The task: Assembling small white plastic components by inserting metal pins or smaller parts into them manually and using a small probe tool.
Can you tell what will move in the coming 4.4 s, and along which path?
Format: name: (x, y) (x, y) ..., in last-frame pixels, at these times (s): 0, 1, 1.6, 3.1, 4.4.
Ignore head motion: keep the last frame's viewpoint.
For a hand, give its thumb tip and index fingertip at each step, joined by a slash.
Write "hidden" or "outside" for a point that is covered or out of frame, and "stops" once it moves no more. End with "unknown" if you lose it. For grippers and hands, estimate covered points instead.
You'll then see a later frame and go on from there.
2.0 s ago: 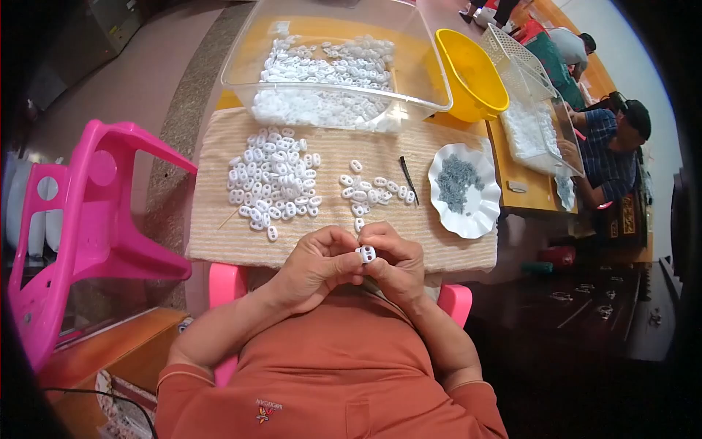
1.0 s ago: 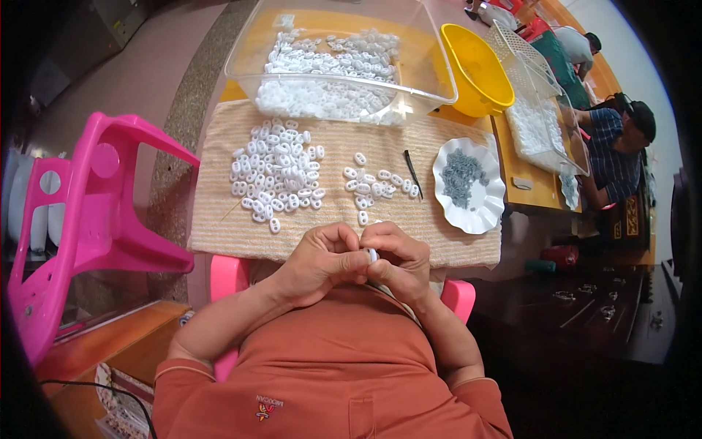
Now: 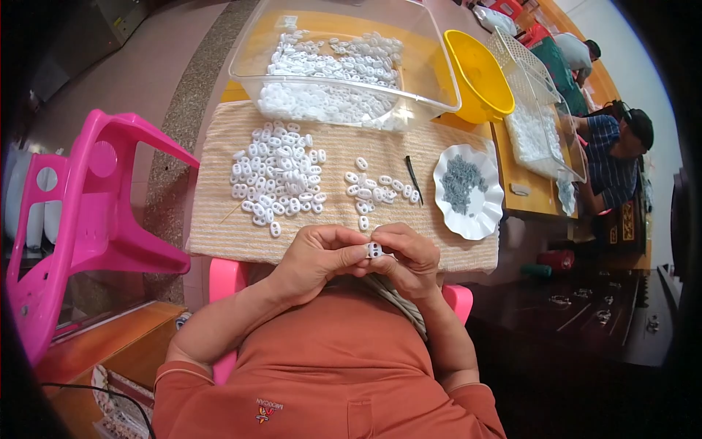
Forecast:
right hand: (372, 262)/(373, 238) (372, 267)/(371, 246) (421, 218)/(426, 206) (394, 215)/(399, 203) (373, 257)/(370, 244)

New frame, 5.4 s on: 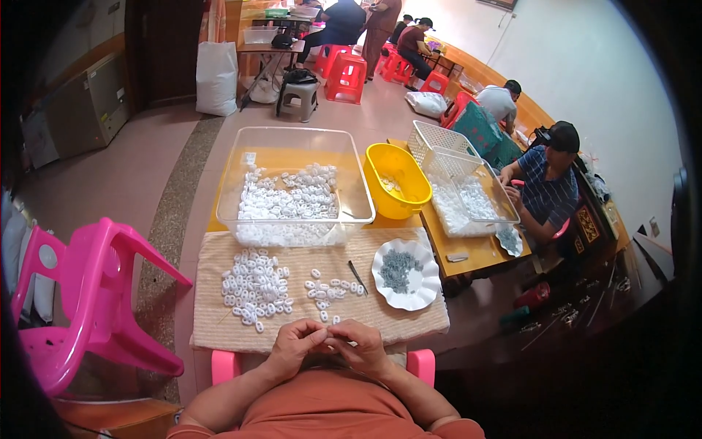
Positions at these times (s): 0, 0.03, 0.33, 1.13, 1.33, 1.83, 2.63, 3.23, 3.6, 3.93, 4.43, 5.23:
small metal folding knife: (457, 257) (457, 257) (457, 257) (457, 257) (457, 257) (457, 257) (457, 257) (457, 257) (457, 257) hidden hidden (340, 337)
right hand: (330, 341)/(330, 329) (330, 341)/(330, 329) (330, 342)/(330, 328) (334, 339)/(332, 328) (334, 339)/(333, 328) (333, 337)/(332, 328) (332, 335)/(328, 322) (368, 316)/(369, 304) (464, 253)/(461, 243) (454, 254)/(451, 248) (455, 252)/(455, 249) (336, 335)/(331, 325)

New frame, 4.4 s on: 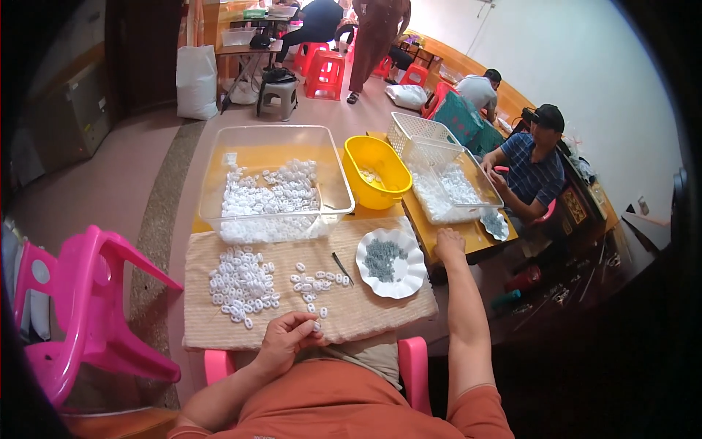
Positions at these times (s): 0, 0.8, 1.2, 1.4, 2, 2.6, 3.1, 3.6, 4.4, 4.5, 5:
white oval plastic cord lock: (316, 326) hidden hidden hidden hidden (251, 281) (263, 277) (257, 270) (256, 278) stops
small metal folding knife: hidden (326, 327) (327, 337) (326, 341) (314, 347) (358, 155) (366, 99) (301, 231) (279, 269) stops
left hand: (309, 323)/(315, 318) (315, 331)/(315, 325) (320, 339)/(320, 335) (313, 345)/(316, 342) (285, 331)/(284, 329) (252, 282)/(253, 272) (262, 279)/(264, 270) (256, 274)/(256, 266) (253, 281)/(254, 270) stops
right hand: (439, 238)/(438, 235) (323, 326)/(318, 316) (333, 331)/(323, 315) (340, 341)/(326, 330) (328, 342)/(328, 335) (376, 167)/(372, 165) (371, 105)/(364, 114) (311, 223)/(317, 239) (294, 266)/(296, 273) (293, 266)/(295, 274) (289, 267)/(292, 276)

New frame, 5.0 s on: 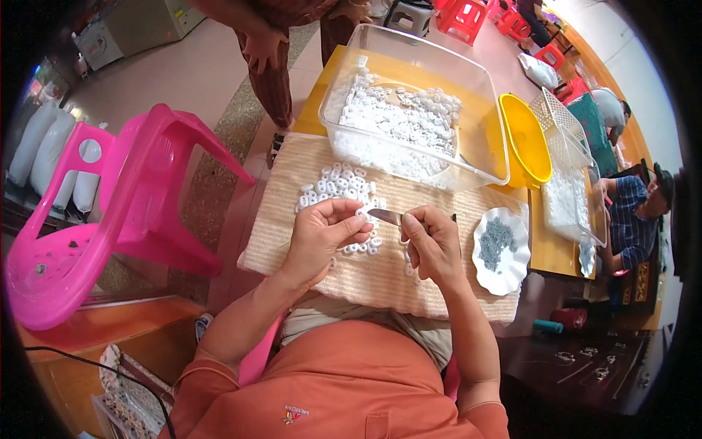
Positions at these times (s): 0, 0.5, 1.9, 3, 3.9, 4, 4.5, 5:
white oval plastic cord lock: (364, 214) (363, 218) (366, 225) (352, 208) (366, 219) (367, 220) (350, 183) hidden
small metal folding knife: (397, 219) (396, 222) (396, 233) (375, 230) (391, 231) (392, 232) (415, 218) (409, 251)
left hand: (360, 218)/(360, 208) (359, 220)/(361, 210) (364, 228)/(366, 218) (344, 206)/(354, 205) (361, 220)/(364, 218) (362, 222)/(366, 220) (341, 186)/(343, 186) (357, 51)/(361, 58)
right hand: (408, 216)/(406, 226) (408, 219)/(404, 227) (402, 236)/(399, 239) (381, 241)/(382, 233) (398, 239)/(397, 237) (400, 240)/(397, 238) (424, 225)/(431, 222) (413, 274)/(418, 257)

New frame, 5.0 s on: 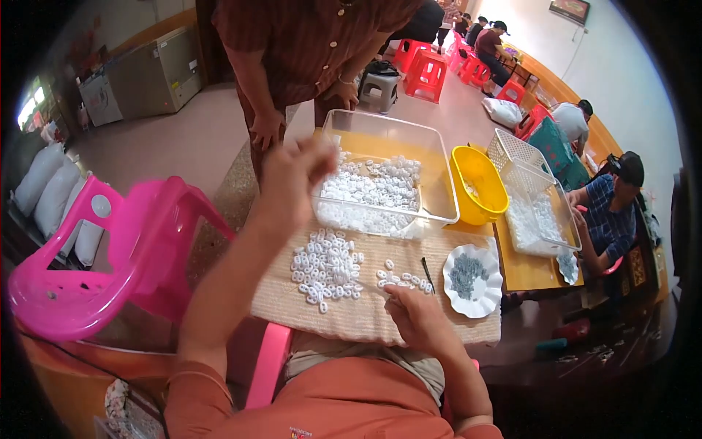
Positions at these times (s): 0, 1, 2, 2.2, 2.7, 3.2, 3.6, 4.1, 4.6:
small metal folding knife: (384, 289) hidden (440, 298) (457, 305) (503, 286) (521, 271) (516, 268) (519, 276) (519, 276)
left hand: (326, 143)/(329, 148) (389, 278)/(389, 278) (389, 302)/(390, 303) (391, 305)/(392, 306) (390, 309)/(389, 307) (386, 310)/(385, 308) (383, 309)/(383, 308) (387, 310)/(387, 308) (389, 312)/(391, 311)
right hand: (390, 307)/(391, 292) (394, 331)/(395, 323) (441, 307)/(442, 295) (457, 308)/(458, 299) (502, 292)/(504, 287) (520, 271)/(525, 268) (517, 267)/(520, 262) (499, 274)/(503, 270) (406, 320)/(404, 309)

